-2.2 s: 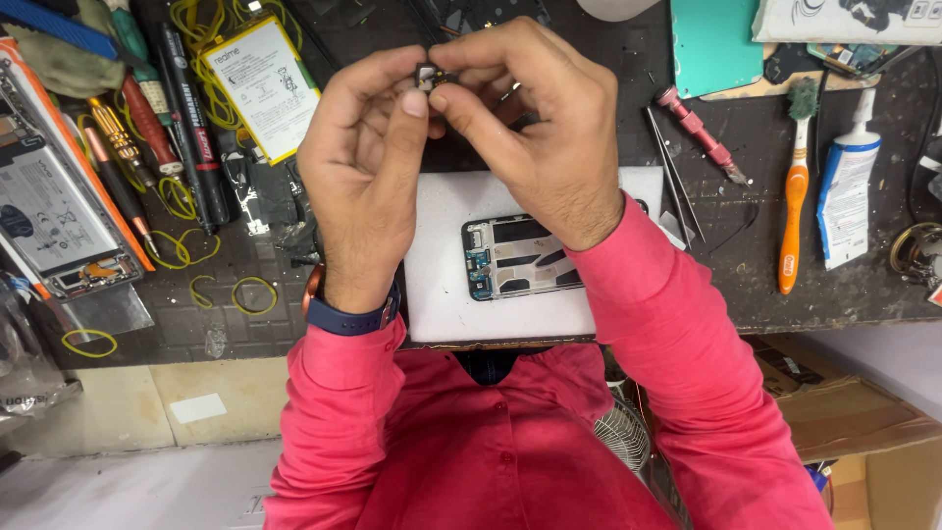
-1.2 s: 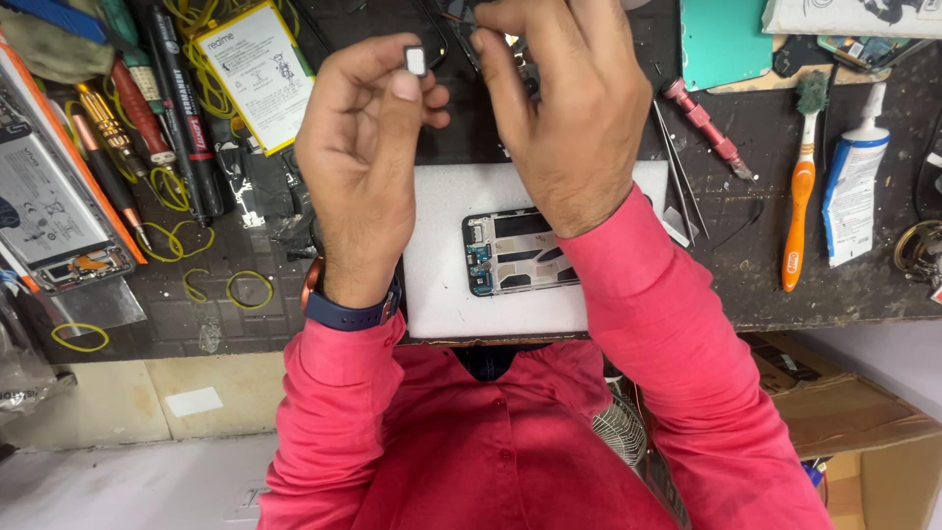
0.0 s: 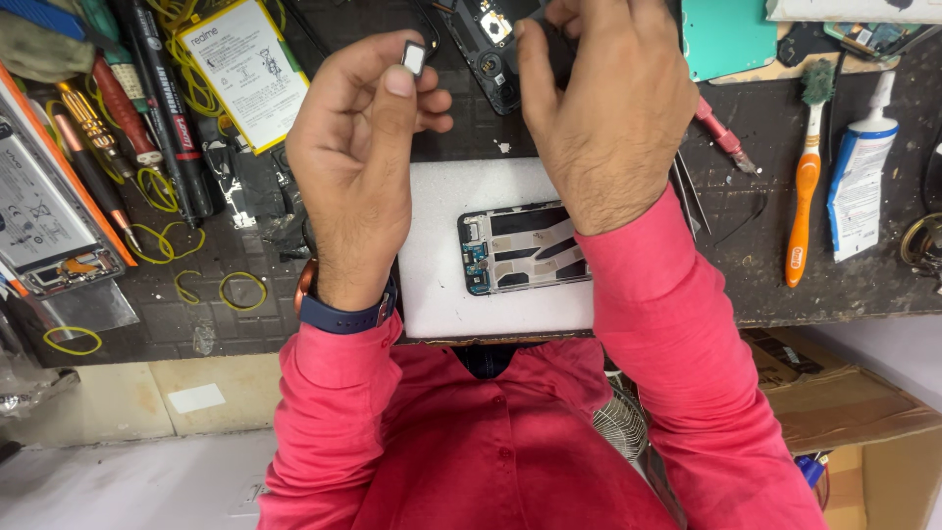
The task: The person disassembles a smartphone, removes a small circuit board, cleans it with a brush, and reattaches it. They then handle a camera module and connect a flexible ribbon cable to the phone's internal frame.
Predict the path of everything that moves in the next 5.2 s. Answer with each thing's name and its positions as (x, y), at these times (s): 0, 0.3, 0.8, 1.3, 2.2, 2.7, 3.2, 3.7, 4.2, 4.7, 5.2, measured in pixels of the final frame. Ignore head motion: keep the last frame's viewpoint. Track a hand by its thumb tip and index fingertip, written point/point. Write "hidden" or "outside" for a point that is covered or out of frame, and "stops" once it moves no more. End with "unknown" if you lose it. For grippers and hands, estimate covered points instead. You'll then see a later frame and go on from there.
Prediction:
small silver rectangular phone module: (414, 57) (414, 60) (408, 59) (410, 60) (408, 77) (407, 86) (417, 94) (419, 97) (417, 97) (407, 92) (451, 101)
tiny black phone part: hidden hidden hidden hidden (456, 54) (534, 42) (773, 123) (569, 286) (518, 247) (520, 242) (527, 250)
left hand: (401, 79)/(409, 56) (401, 81)/(409, 55) (399, 81)/(407, 57) (399, 81)/(407, 57) (406, 89)/(413, 85) (410, 94)/(390, 83) (421, 104)/(399, 91) (428, 108)/(407, 95) (429, 109)/(411, 101) (419, 105)/(396, 78) (461, 113)/(447, 93)
right hand: (542, 30)/(567, 28) (541, 29)/(561, 33) (537, 31)/(564, 30) (532, 27)/(561, 18) (466, 70)/(471, 30) (553, 42)/(549, 49) (766, 144)/(774, 127) (574, 287)/(586, 282) (524, 252)/(527, 237) (519, 245)/(525, 231) (530, 251)/(538, 242)

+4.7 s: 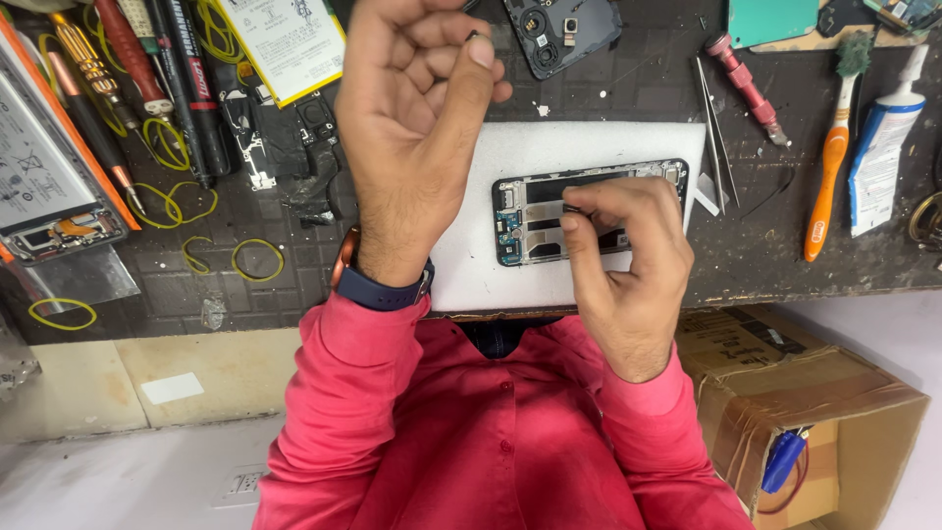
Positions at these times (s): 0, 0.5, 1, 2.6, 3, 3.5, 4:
small silver rectangular phone module: (474, 35) (521, 48) (526, 68) hidden hidden hidden (528, 91)
black plastic speaker bracket: hidden hidden hidden hidden (568, 119) (564, 128) (420, 207)
tiny black phone part: (571, 209) (579, 218) (605, 169) hidden hidden hidden (643, 169)
left hand: (484, 52)/(461, 20) (527, 63)/(516, 40) (525, 78)/(524, 48) (500, 61)/(492, 34) (523, 84)/(563, 62) (537, 116)/(552, 75) (416, 174)/(382, 161)
right hand: (568, 213)/(578, 198) (580, 219)/(593, 209) (601, 176)/(617, 162) (620, 0)/outside (585, 128)/(588, 107) (654, 154)/(662, 129) (665, 170)/(674, 122)

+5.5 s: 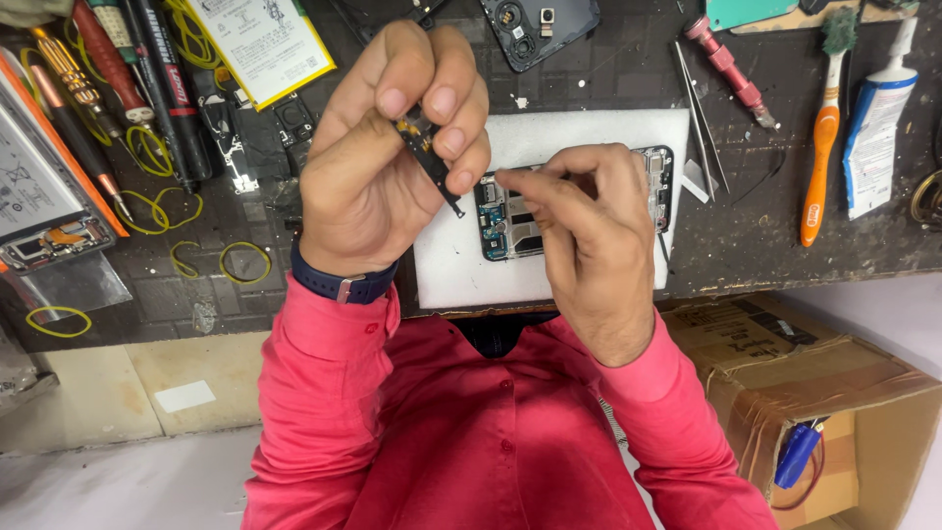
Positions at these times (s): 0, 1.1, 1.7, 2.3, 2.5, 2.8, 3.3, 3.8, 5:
left hand: (403, 104)/(387, 123) (389, 97)/(377, 117) (390, 97)/(376, 117) (383, 96)/(374, 116) (384, 94)/(375, 114) (389, 96)/(374, 116) (388, 99)/(373, 113) (387, 99)/(371, 117) (380, 101)/(374, 116)
right hand: (537, 199)/(510, 169) (484, 208)/(494, 170) (492, 204)/(490, 182) (517, 192)/(496, 171) (512, 192)/(494, 174) (495, 200)/(492, 177) stops

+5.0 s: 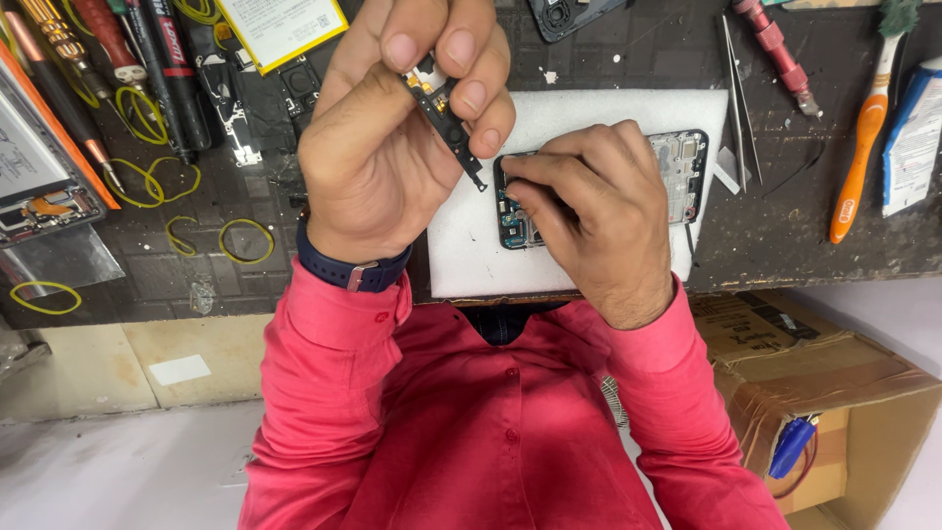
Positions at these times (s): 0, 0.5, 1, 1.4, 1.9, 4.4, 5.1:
black plastic speaker bracket: (445, 121) (443, 118) (437, 100) (435, 92) (510, 77) (571, 73) (571, 73)
left hand: (408, 68)/(399, 85) (413, 61)/(404, 83) (428, 48)/(424, 74) (430, 46)/(431, 67) (509, 69)/(522, 60) unknown
right hand: (513, 185)/(514, 161) (561, 166)/(558, 154) (606, 170)/(607, 170) (638, 184)/(628, 188) (728, 243)/(713, 240) (739, 220)/(724, 221) (752, 225)/(734, 221)

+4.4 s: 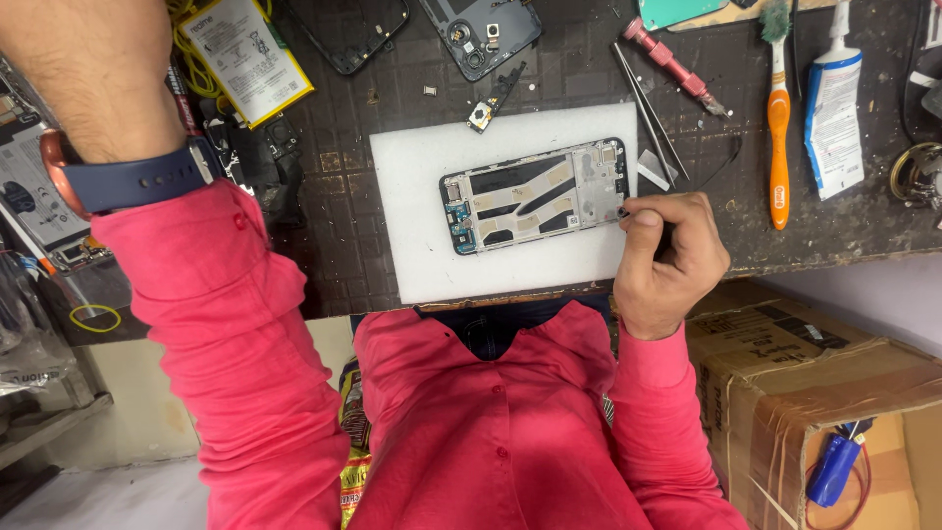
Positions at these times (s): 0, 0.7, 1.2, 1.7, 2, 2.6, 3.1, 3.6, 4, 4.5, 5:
orange ribbon cable: hidden hidden (536, 110) (630, 245) (630, 274) (566, 316) (560, 267) (524, 227) (513, 226) (514, 223) (511, 194)
tiny black phone part: (623, 212) (640, 218) hidden hidden hidden hidden hidden hidden hidden hidden hidden
right hand: (647, 201)/(637, 205) (662, 205)/(651, 206) (664, 237)/(671, 222) (593, 248)/(637, 223) (612, 273)/(641, 264) (559, 317)/(568, 303) (556, 269)/(565, 255) (528, 226)/(524, 211) (508, 221)/(503, 209) (508, 216)/(503, 205) (503, 189)/(502, 182)

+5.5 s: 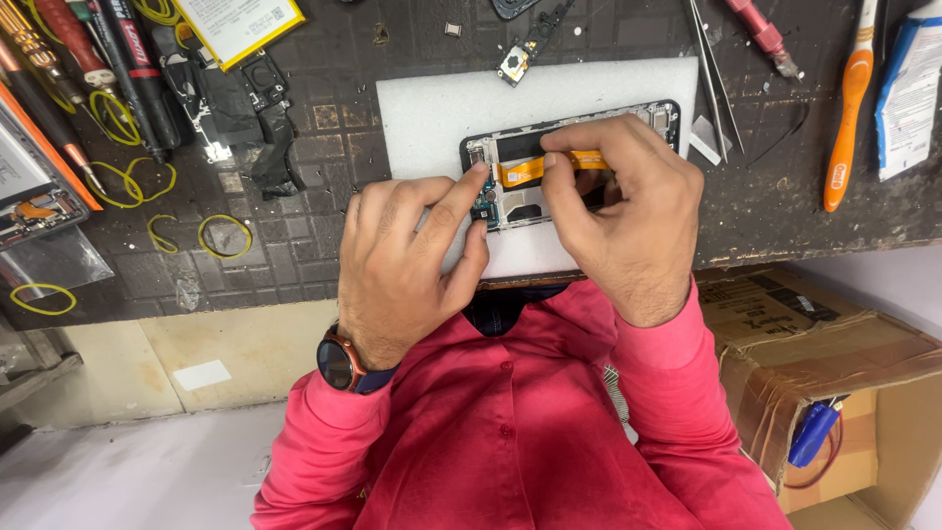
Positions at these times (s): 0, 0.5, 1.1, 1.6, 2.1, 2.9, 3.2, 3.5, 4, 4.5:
orange ribbon cable: (559, 162) (557, 159) (636, 148) (603, 200) (556, 241) (562, 232) (560, 238) (560, 228) (556, 208) (555, 204)
left hand: (477, 224)/(482, 168) (476, 223)/(484, 170) (475, 221)/(477, 175) (483, 234)/(470, 187) (492, 254)/(477, 236) (505, 259)/(496, 236) (509, 256)/(501, 234) (510, 255)/(501, 232) (500, 236)/(491, 209) (500, 235)/(490, 205)
right hand: (554, 155)/(555, 142) (553, 159)/(595, 115) (645, 132)/(667, 109) (587, 176)/(610, 144) (531, 241)/(517, 221) (569, 241)/(597, 188) (609, 214)/(643, 185) (605, 200)/(644, 184) (612, 187)/(635, 182) (609, 187)/(626, 178)

